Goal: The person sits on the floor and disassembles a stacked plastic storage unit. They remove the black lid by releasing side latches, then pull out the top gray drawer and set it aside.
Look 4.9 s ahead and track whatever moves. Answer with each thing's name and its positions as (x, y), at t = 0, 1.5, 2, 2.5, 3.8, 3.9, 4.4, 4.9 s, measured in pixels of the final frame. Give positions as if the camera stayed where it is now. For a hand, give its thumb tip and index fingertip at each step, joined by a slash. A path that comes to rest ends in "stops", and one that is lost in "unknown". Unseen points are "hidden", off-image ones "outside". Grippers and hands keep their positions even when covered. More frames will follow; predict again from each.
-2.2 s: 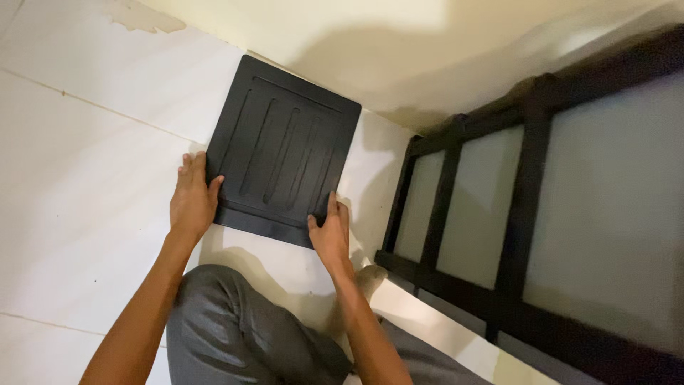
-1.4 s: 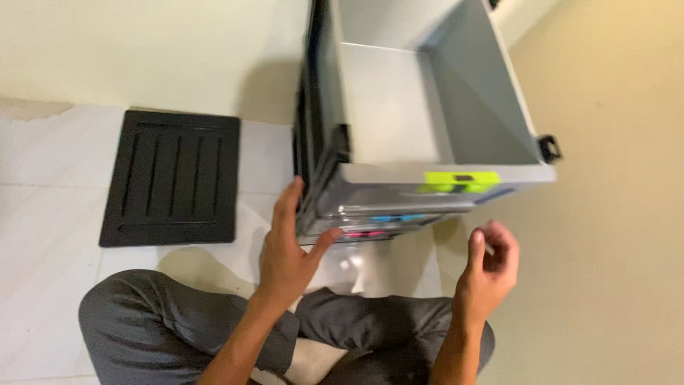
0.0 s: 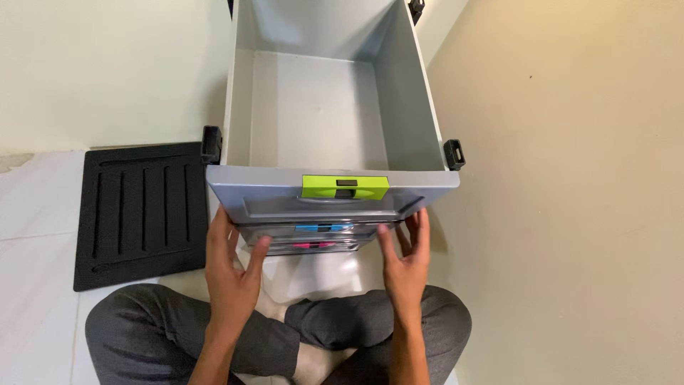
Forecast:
gray drawer with green latch: (326, 118) (336, 94) (329, 112) (332, 117) (335, 137) (337, 142) (349, 168) (350, 180)
left hand: (266, 239)/(228, 204) (267, 207)/(249, 191) (256, 220)/(237, 197) (249, 220)/(240, 203) (255, 249)/(239, 218) (257, 256)/(241, 223) (267, 290)/(253, 258) (260, 313)/(250, 276)
right hand: (381, 228)/(418, 201) (412, 198)/(430, 169) (403, 210)/(414, 194) (418, 207)/(419, 194) (456, 217)/(446, 199) (456, 224)/(446, 206) (475, 253)/(462, 235) (475, 275)/(466, 248)

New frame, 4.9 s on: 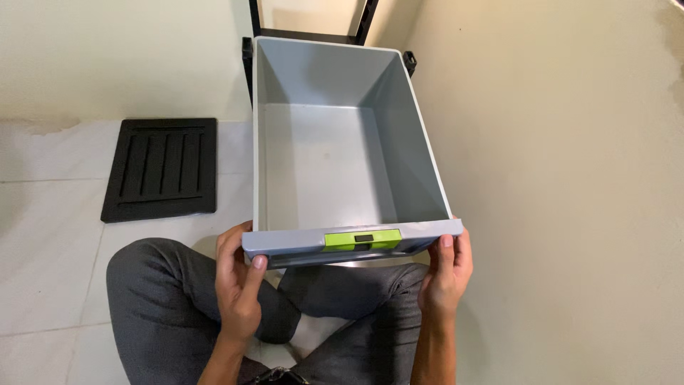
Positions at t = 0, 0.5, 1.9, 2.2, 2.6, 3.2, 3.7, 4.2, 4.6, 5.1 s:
gray drawer with green latch: (342, 155) (346, 200) (305, 321) (293, 322) (284, 324) (274, 324) (302, 320) (286, 324) (255, 320) (237, 331)
left hand: (260, 259)/(252, 229) (257, 308)/(248, 271) (184, 340)/(185, 318) (174, 333)/(176, 312) (153, 330)/(164, 311) (159, 285)/(173, 275) (223, 344)/(205, 299) (231, 333)/(209, 297) (180, 325)/(163, 289) (156, 292)/(124, 285)
right hand: (449, 236)/(443, 216) (476, 288)/(471, 260) (408, 319)/(410, 292) (398, 323)/(401, 288) (413, 294)/(388, 263) (352, 280)/(361, 278) (306, 294)/(323, 284) (287, 319)/(289, 297) (310, 364)/(306, 342) outside/(242, 370)

